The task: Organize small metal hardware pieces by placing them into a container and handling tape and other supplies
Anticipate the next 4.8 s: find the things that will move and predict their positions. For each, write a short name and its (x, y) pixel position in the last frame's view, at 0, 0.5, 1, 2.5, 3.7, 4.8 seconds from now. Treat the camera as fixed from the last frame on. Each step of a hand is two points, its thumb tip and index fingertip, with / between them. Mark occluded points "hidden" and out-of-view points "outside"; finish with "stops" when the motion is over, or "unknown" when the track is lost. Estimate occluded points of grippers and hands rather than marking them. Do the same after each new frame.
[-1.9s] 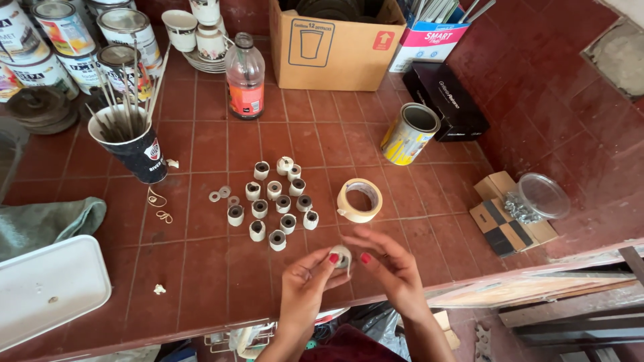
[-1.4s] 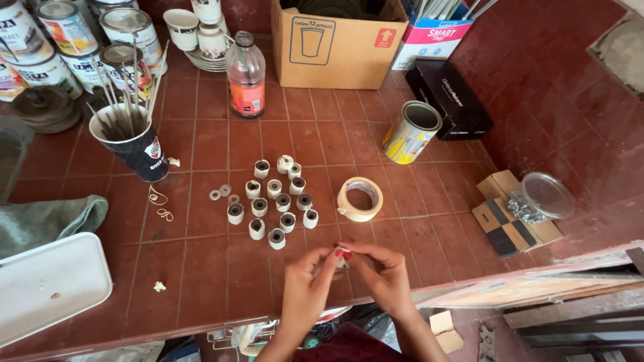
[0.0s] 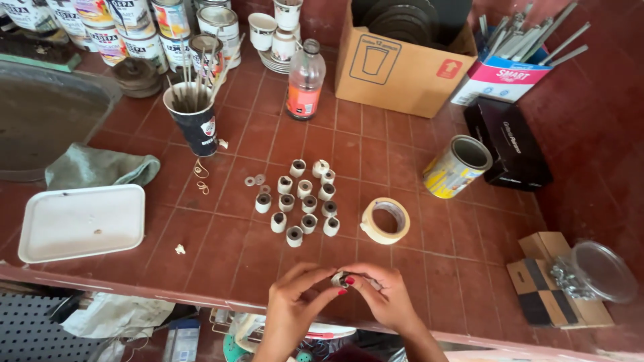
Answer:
yellow open tin can: (456, 167) (456, 167) (456, 167) (456, 167) (456, 167) (381, 243)
short tape-wrapped metal piece: (342, 280) (305, 230) (299, 160) stops
left hand: (342, 292)/(338, 272) (279, 252)/(276, 236) (225, 250)/(226, 238) (222, 253)/(225, 240) (262, 172)/(268, 178) (261, 198)/(270, 196)
right hand: (350, 277)/(341, 272) (301, 241)/(306, 220) (309, 161)/(303, 155) (283, 197)/(277, 192) (385, 145)/(386, 135) (389, 277)/(407, 270)

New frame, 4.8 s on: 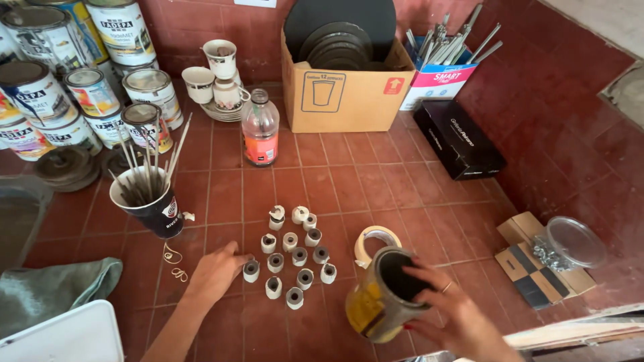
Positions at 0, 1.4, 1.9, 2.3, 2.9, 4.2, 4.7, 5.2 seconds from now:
yellow open tin can: (387, 295) (368, 285) stops
tape-wrapped metal bushing: (251, 270) (251, 270) (251, 270) (251, 270) (251, 270) (251, 270) (252, 268) (299, 271)
flat metal washer: hidden (367, 269) (330, 280) (353, 285) (356, 287) hidden hidden hidden
flat metal washer: hidden (367, 268) (331, 278) (357, 283) hidden hidden hidden hidden
left hand: (243, 265)/(251, 258) (366, 276)/(371, 273) (339, 287)/(340, 261) (360, 298)/(352, 265) (364, 299)/(349, 264) (277, 284)/(272, 261) (259, 273)/(242, 252) (303, 283)/(284, 254)
right hand: (403, 325)/(419, 313) (378, 278)/(377, 272) (379, 277)/(380, 274) (375, 293)/(369, 285) (379, 286)/(372, 284) (384, 269)/(382, 263) (377, 272)/(374, 266) (317, 310)/(326, 271)

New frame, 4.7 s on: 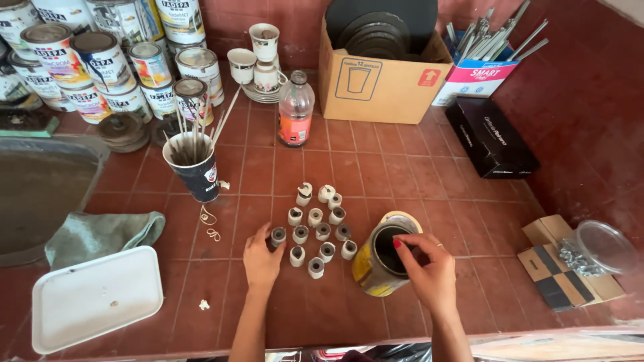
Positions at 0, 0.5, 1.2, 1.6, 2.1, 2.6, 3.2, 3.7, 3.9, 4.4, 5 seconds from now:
tape-wrapped metal bushing: (278, 237) (324, 238) (395, 243) hidden hidden hidden hidden hidden hidden hidden hidden
tape-wrapped metal bushing: (316, 267) (316, 267) (316, 267) (316, 267) (317, 267) (343, 256) (401, 247) hidden hidden hidden hidden
tape-wrapped metal bushing: (297, 255) (297, 255) (297, 255) (297, 255) (297, 255) (297, 255) (297, 255) (299, 257) (299, 256) (288, 253) (400, 221)
left hand: (284, 243)/(270, 222) (327, 251)/(313, 220) (330, 265)/(314, 238) (319, 277)/(307, 269) (319, 276)/(310, 266) (351, 263)/(334, 247) (323, 248)/(317, 235) (312, 256)/(308, 247) (307, 259)/(301, 249) (295, 260)/(289, 243) (397, 227)/(396, 207)
right hand: (399, 246)/(396, 240) (340, 271)/(351, 237) (396, 255)/(391, 234) (393, 244)/(391, 248) (381, 243)/(381, 246) (374, 267)/(371, 236) (398, 259)/(402, 255) (371, 264)/(367, 266) (371, 266)/(373, 263) (391, 250)/(388, 251) (410, 234)/(405, 204)

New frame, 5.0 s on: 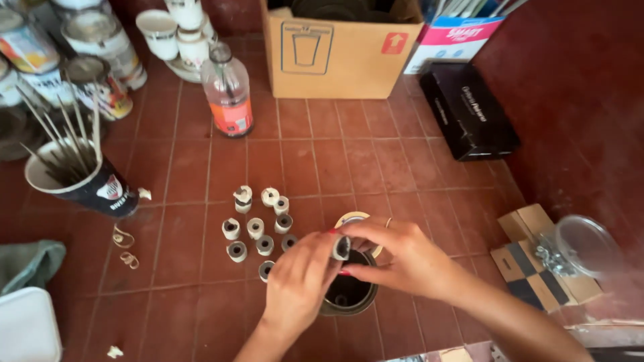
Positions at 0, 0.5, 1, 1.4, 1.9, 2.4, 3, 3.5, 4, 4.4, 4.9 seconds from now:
tape-wrapped metal bushing: (340, 248) (345, 272) hidden hidden hidden hidden hidden hidden hidden hidden hidden
tape-wrapped metal bushing: (267, 270) (267, 270) (267, 270) (267, 270) (267, 270) (271, 269) (336, 270) hidden hidden hidden hidden
tape-wrapped metal bushing: (236, 251) (236, 251) (236, 251) (236, 251) (236, 251) (236, 251) (236, 251) (236, 251) (242, 249) (236, 253) (325, 272)
left hand: (336, 256)/(331, 235) (310, 262)/(297, 243) (297, 263)/(295, 246) (278, 272)/(273, 255) (269, 288)/(265, 271) (275, 275)/(263, 267) (336, 287)/(319, 269) (253, 257)/(232, 244) (250, 260)/(233, 245) (243, 256)/(230, 244) (327, 277)/(308, 255)
right hand: (347, 273)/(341, 235) (359, 276)/(351, 270) (333, 282)/(332, 282) (332, 283)/(338, 287) (343, 277)/(346, 281) (342, 255)/(334, 252) (339, 286)/(322, 268) (348, 278)/(354, 281) (338, 281)/(338, 278) (339, 283)/(357, 279) (323, 279)/(327, 261)

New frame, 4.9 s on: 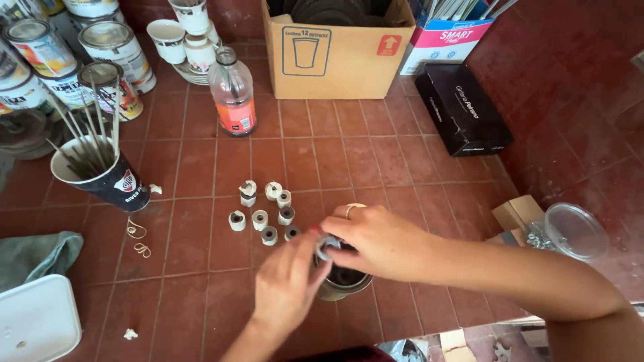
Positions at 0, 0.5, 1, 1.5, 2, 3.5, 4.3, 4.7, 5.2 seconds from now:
short tape-wrapped metal piece: (248, 188) (248, 188) (248, 188) (248, 188) (248, 188) (249, 184) (321, 220) (334, 252) hidden
tape-wrapped metal bushing: (327, 248) (336, 267) hidden hidden hidden hidden hidden hidden hidden
tape-wrapped metal bushing: (238, 220) (238, 220) (238, 220) (238, 216) (253, 208) hidden hidden hidden hidden
left hand: (329, 256)/(311, 233) (325, 287)/(308, 266) (240, 234)/(222, 214) (246, 223)/(235, 206) (265, 215)/(251, 195) (258, 192)/(249, 178) (327, 231)/(311, 200) (242, 209)/(250, 192) (256, 224)/(263, 209)
right hand: (326, 254)/(328, 239) (340, 278)/(333, 268) (355, 251)/(355, 258) (330, 249)/(336, 258) (326, 235)/(325, 214) (337, 250)/(335, 254) (334, 229)/(326, 212) (340, 254)/(340, 249) (336, 257)/(336, 261)

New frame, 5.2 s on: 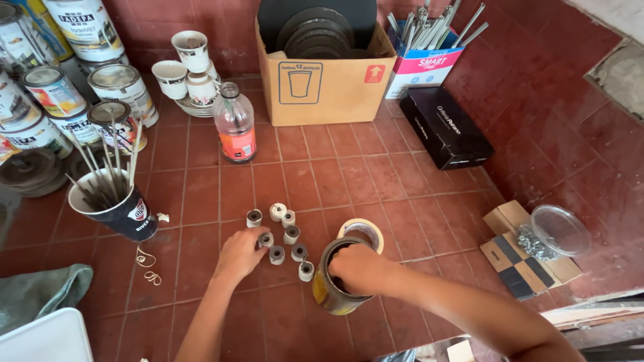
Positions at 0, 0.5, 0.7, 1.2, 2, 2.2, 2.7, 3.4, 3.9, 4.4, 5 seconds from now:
tape-wrapped metal bushing: (265, 240) (304, 229) (331, 236) (351, 275) (344, 281) stops
tape-wrapped metal bushing: (277, 254) (277, 254) (276, 254) (276, 254) (276, 246) (301, 243) (337, 260) hidden hidden hidden (336, 265)
tape-wrapped metal bushing: (254, 218) (254, 218) (254, 218) (254, 218) (254, 218) (254, 218) (254, 218) (254, 218) (267, 213) (347, 239) (356, 258)
left hand: (263, 249)/(269, 234) (301, 243)/(296, 201) (323, 250)/(326, 222) (280, 267)/(274, 242) (286, 251)/(269, 232) (309, 251)/(293, 228) (333, 268)/(320, 242) (262, 229)/(240, 202) (276, 223)/(251, 198) (338, 250)/(334, 226) (286, 233)/(273, 196)
right hand: (344, 276)/(345, 279) (321, 261)/(316, 219) (325, 257)/(327, 226) (359, 279)/(343, 272) (334, 263)/(327, 256) (321, 273)/(315, 231) (340, 273)/(331, 249) (337, 283)/(335, 269) (341, 258)/(333, 246) (342, 257)/(345, 220) (359, 271)/(351, 252)

